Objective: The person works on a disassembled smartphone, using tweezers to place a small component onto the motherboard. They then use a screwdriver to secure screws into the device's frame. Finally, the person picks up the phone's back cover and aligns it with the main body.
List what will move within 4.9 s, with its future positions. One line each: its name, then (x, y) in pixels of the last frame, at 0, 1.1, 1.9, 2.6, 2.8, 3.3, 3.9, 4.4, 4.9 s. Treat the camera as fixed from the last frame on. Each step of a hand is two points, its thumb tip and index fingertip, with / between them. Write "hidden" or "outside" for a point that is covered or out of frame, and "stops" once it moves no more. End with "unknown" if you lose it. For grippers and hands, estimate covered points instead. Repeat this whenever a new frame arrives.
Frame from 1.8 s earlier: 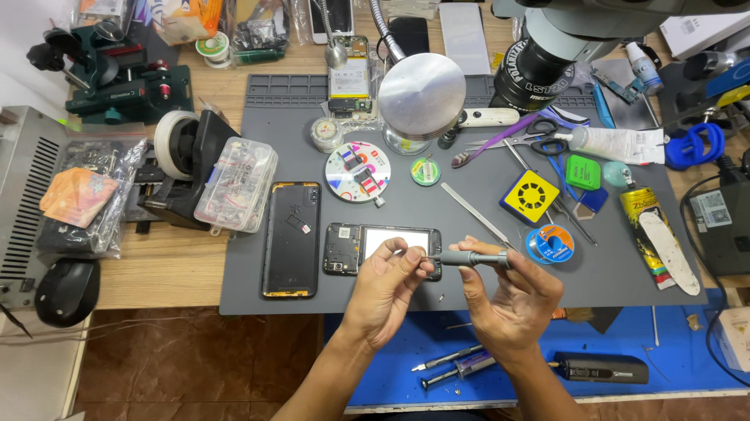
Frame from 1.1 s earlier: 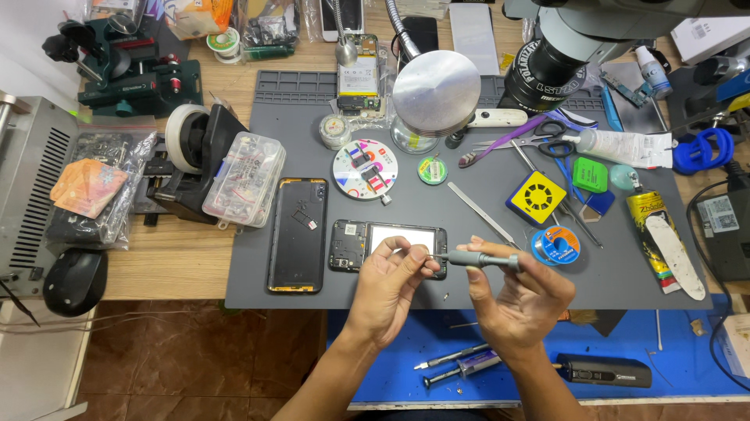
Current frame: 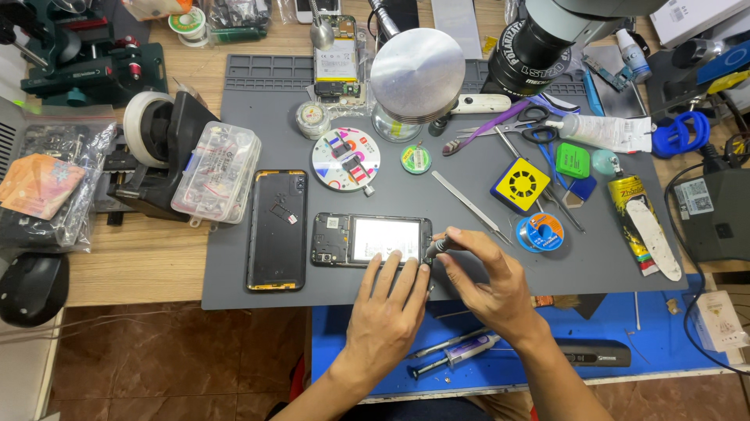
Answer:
gray precision screwdriver: (438, 247) (435, 253) (436, 253) (451, 255) (465, 256) (476, 251) (487, 245) stops
black smartphone main body: (371, 241) (371, 241) (371, 241) (371, 241) (371, 241) (371, 241) (368, 242) (387, 235) (385, 243)
left hand: (426, 290)/(426, 267) (423, 292)/(426, 269) (411, 296)/(424, 267) (419, 297)/(430, 267) (420, 297)/(430, 270) (344, 259)/(346, 231) (211, 254)/(194, 219) (322, 260)/(300, 206) (404, 310)/(388, 233)
right hand: (443, 261)/(454, 232) (452, 266)/(447, 245) (446, 268)/(445, 245) (457, 268)/(467, 240) (468, 267)/(476, 249) (449, 251)/(456, 227) (377, 282)/(373, 217) (388, 264)/(383, 218) (390, 275)/(385, 244)

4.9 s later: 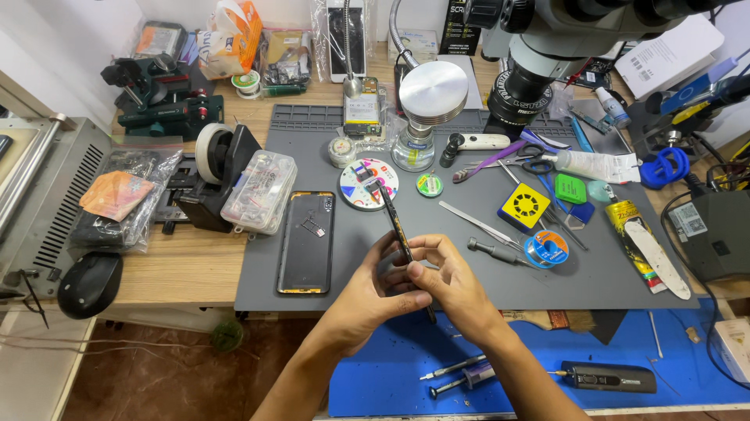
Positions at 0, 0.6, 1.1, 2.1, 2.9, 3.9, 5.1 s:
black smartphone main body: (405, 248) (402, 237) (394, 242) (390, 240) (232, 206) (208, 198) (307, 220)
black phone back cover: (307, 242) (307, 242) (307, 242) (307, 242) (307, 242) (307, 242) (407, 204)
left hand: (425, 297)/(409, 236) (414, 280)/(383, 216) (422, 287)/(389, 218) (415, 285)/(381, 206) (265, 250)/(226, 185) (239, 242)/(209, 187) (324, 259)/(318, 203)
right hand: (412, 266)/(406, 246) (428, 247)/(409, 250) (415, 246)/(411, 248) (413, 250)/(420, 258) (314, 236)/(324, 228) (350, 247)/(370, 253) (430, 222)/(420, 215)

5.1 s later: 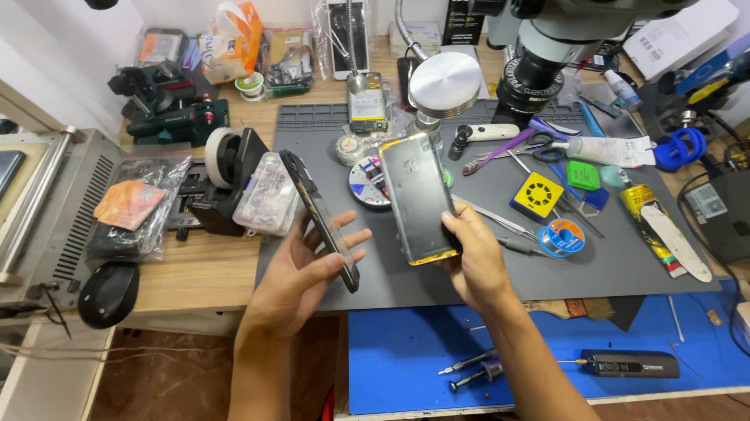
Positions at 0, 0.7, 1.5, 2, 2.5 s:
black smartphone main body: (320, 220) (358, 238) (373, 243) (376, 237) (379, 236)
black phone back cover: (420, 199) (407, 228) (399, 237) (409, 223) (395, 229)
left hand: (341, 258)/(330, 202) (366, 265)/(368, 206) (384, 268)/(376, 210) (388, 259)/(373, 213) (391, 257)/(376, 214)
right hand: (444, 216)/(432, 209) (443, 243)/(419, 234) (438, 244)/(409, 241) (434, 262)/(416, 223) (411, 279)/(402, 235)

